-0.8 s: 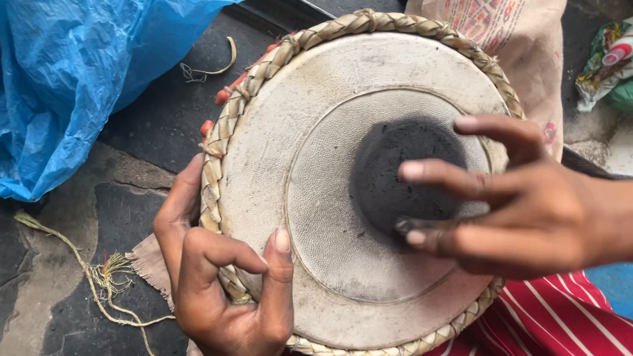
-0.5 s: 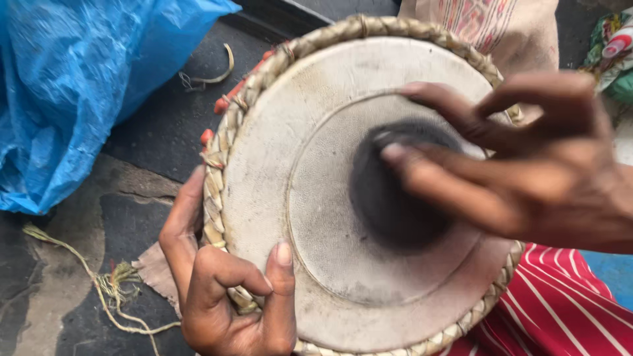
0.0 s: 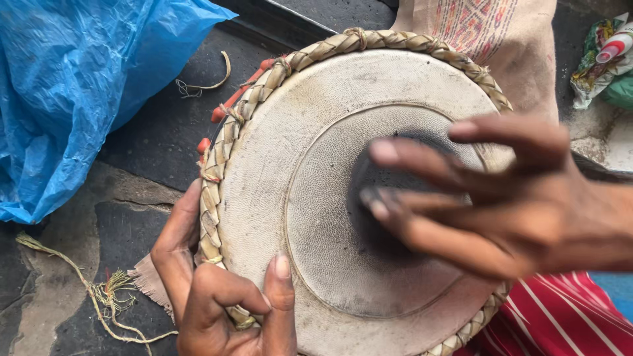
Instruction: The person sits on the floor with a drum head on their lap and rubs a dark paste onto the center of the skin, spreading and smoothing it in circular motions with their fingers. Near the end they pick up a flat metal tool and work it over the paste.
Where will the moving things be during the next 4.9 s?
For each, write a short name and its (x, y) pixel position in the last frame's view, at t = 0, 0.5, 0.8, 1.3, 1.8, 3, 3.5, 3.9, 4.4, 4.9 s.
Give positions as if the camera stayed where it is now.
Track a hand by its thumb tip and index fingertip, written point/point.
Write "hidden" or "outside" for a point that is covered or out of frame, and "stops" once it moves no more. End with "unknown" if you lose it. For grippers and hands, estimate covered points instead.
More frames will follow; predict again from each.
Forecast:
hand drum with braided rim: (361, 203) (365, 205) (370, 207) (365, 206) (371, 213) (396, 227) (423, 270) (361, 226) (385, 235) (385, 223)
left hand: (277, 251)/(258, 287) (279, 250)/(257, 286) (269, 251)/(249, 283) (261, 247)/(245, 277) (265, 250)/(251, 283) (259, 273)/(242, 277) (288, 330)/(264, 344) (278, 307)/(254, 305) (260, 306)/(200, 275) (293, 265)/(247, 267)
right hand: (436, 229)/(409, 214) (440, 243)/(419, 237) (421, 192)/(405, 172) (434, 238)/(411, 226) (449, 204)/(439, 185) (503, 301)/(465, 247) (502, 286)/(467, 238) (476, 183)/(499, 115) (429, 160)/(397, 142) (417, 228)/(373, 232)

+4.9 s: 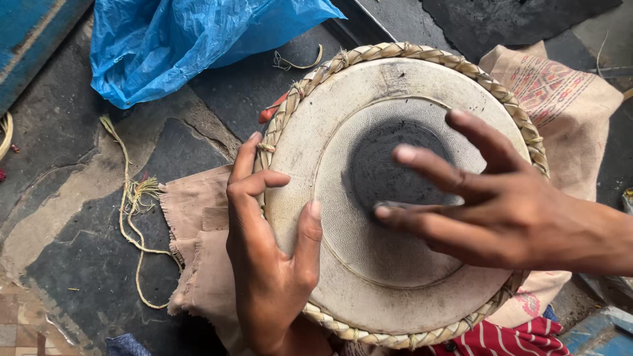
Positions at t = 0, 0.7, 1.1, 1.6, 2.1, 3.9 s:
hand drum with braided rim: (405, 195) (400, 202) (400, 205) (407, 220) (410, 217) (401, 209)
left hand: (313, 206)/(279, 184) (312, 212)/(285, 193) (312, 213)/(284, 192) (303, 223)/(277, 211) (299, 225)/(272, 213) (580, 324)/(551, 284)
right hand: (428, 229)/(390, 209) (434, 238)/(405, 218) (425, 200)/(401, 159) (480, 337)/(444, 264) (522, 226)/(511, 176) outside

